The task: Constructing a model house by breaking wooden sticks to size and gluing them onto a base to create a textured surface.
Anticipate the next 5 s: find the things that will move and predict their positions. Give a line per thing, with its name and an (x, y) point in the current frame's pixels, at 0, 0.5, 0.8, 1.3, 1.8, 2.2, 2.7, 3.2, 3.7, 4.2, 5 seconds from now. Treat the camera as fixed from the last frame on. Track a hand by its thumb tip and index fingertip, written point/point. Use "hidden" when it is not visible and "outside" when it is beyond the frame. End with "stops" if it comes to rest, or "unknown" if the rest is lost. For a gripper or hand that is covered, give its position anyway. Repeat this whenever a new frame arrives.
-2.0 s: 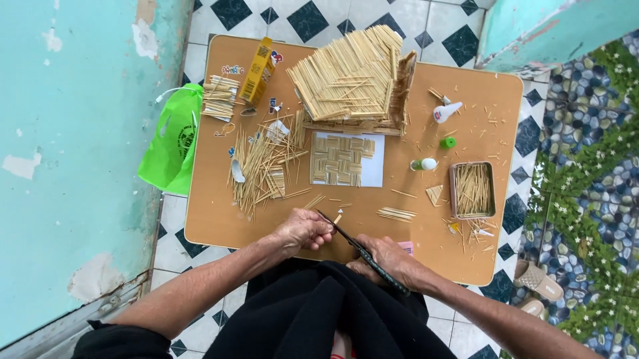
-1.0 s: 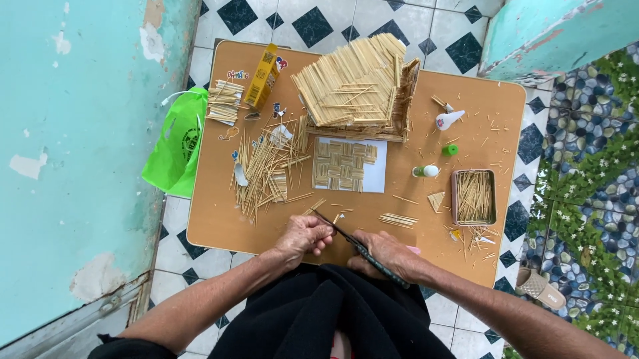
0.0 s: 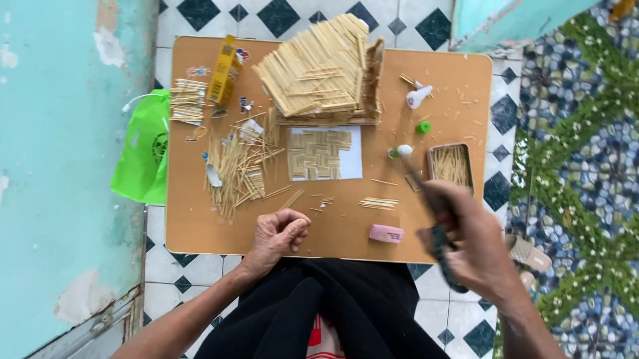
black scissors: (435, 221) (464, 179) (454, 176) stops
small wooden stick fragment: hidden hidden hidden (325, 202) (328, 202) (329, 201) (336, 185) (340, 176) (344, 151) stops
left hand: (305, 221)/(309, 224) (329, 206)/(332, 207) (312, 192)/(316, 194) (307, 197)/(307, 201) (309, 195)/(311, 200) (315, 189)/(318, 192) (334, 180)/(336, 184) (338, 164)/(339, 172) (310, 156)/(315, 160) stops
right hand: (421, 237)/(427, 187) (462, 199)/(486, 176) (444, 193)/(472, 174) (334, 204)/(332, 201) (328, 198)/(334, 201) (336, 200)/(341, 201) (341, 186)/(341, 190) (345, 172)/(345, 172) (347, 155)/(350, 156) (341, 149)/(344, 151) (345, 148)/(347, 151)

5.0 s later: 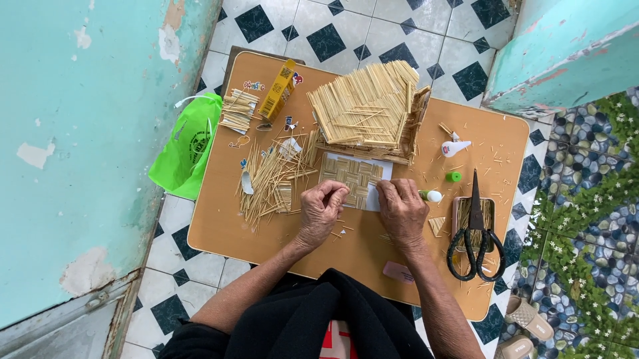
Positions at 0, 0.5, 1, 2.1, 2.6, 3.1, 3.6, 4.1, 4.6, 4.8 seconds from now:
right hand: (378, 182)/(380, 185) (389, 187)/(384, 185) (389, 195)/(380, 190) (388, 193)/(380, 188) (388, 193)/(380, 188) (382, 187)/(379, 181) (374, 179)/(376, 179) (375, 182)/(376, 184) stops

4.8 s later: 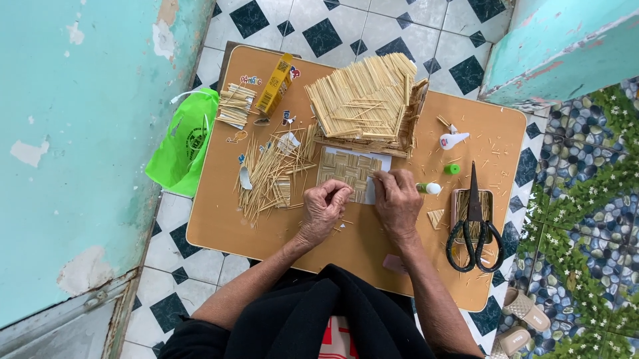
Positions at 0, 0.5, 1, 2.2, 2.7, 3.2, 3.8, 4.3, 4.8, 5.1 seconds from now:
short wooden stick piece: hidden hidden hidden (359, 197) (368, 208) (374, 204) (374, 179) stops
left hand: (349, 186)/(351, 189) (350, 186)/(352, 189) (350, 188)/(353, 191) (358, 197)/(359, 198) (366, 211)/(366, 213) (368, 197)/(370, 199) (356, 192)/(362, 185) stops
right hand: (377, 176)/(376, 174) (371, 171)/(375, 172) (374, 179)/(371, 180) (361, 195)/(359, 193) (369, 208)/(371, 214) (379, 200)/(378, 207) (384, 180)/(385, 183) stops

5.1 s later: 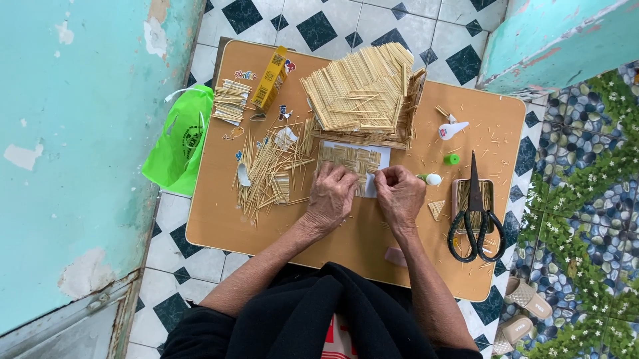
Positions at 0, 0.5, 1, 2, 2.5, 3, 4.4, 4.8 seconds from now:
left hand: (353, 187)/(357, 181) (354, 187)/(356, 182) (353, 188)/(355, 183) (353, 187)/(355, 184) (354, 187)/(356, 183) (353, 187)/(355, 184) (351, 186)/(352, 185) (341, 190)/(341, 188)
right hand: (379, 172)/(381, 175) (385, 174)/(384, 177) (382, 181)/(377, 177) (382, 180)/(377, 176) (373, 180)/(372, 181) (375, 181)/(370, 171) (392, 188)/(383, 160) (381, 181)/(372, 157)

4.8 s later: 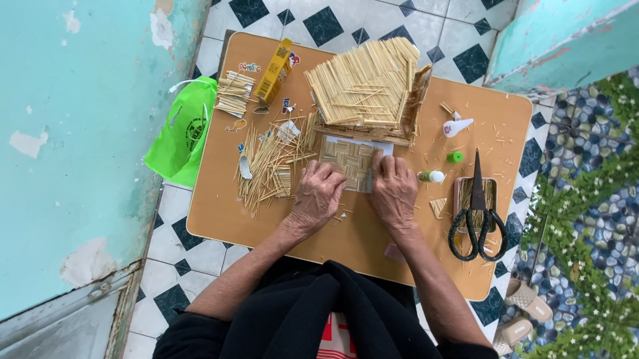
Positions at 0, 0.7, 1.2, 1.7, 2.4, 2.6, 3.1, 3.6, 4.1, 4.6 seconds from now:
left hand: (343, 184)/(343, 182) (341, 187)/(343, 184) (340, 186)/(341, 184) (342, 183)/(346, 177) (357, 164)/(369, 145) (358, 164)/(369, 144) (356, 165)/(366, 145) (355, 165)/(367, 143) (361, 168)/(377, 151) (361, 170)/(379, 148)
right hand: (384, 176)/(375, 152) (377, 155)/(377, 151) (374, 156)/(375, 147) (375, 153)/(375, 149) (376, 150)/(375, 152) (375, 149)/(375, 152) (383, 173)/(376, 155) (385, 186)/(374, 160) (388, 188)/(377, 164) (386, 188)/(378, 166)

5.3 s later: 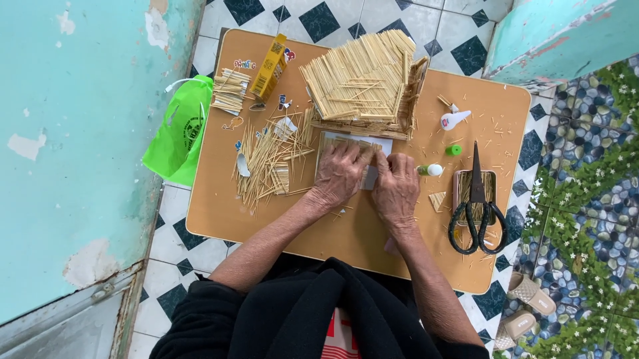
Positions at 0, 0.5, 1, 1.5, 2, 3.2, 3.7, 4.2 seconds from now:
left hand: (360, 171)/(372, 147) (354, 170)/(367, 147) (352, 167)/(364, 151) (320, 202)/(327, 199) (326, 215)/(326, 214) (301, 208)/(298, 212) stops
right hand: (386, 171)/(379, 152) (382, 169)/(374, 152) (389, 172)/(374, 155) (353, 208)/(352, 203) (339, 198)/(346, 198) (313, 196)/(316, 199) (318, 200)/(318, 202) (313, 202)/(316, 202)

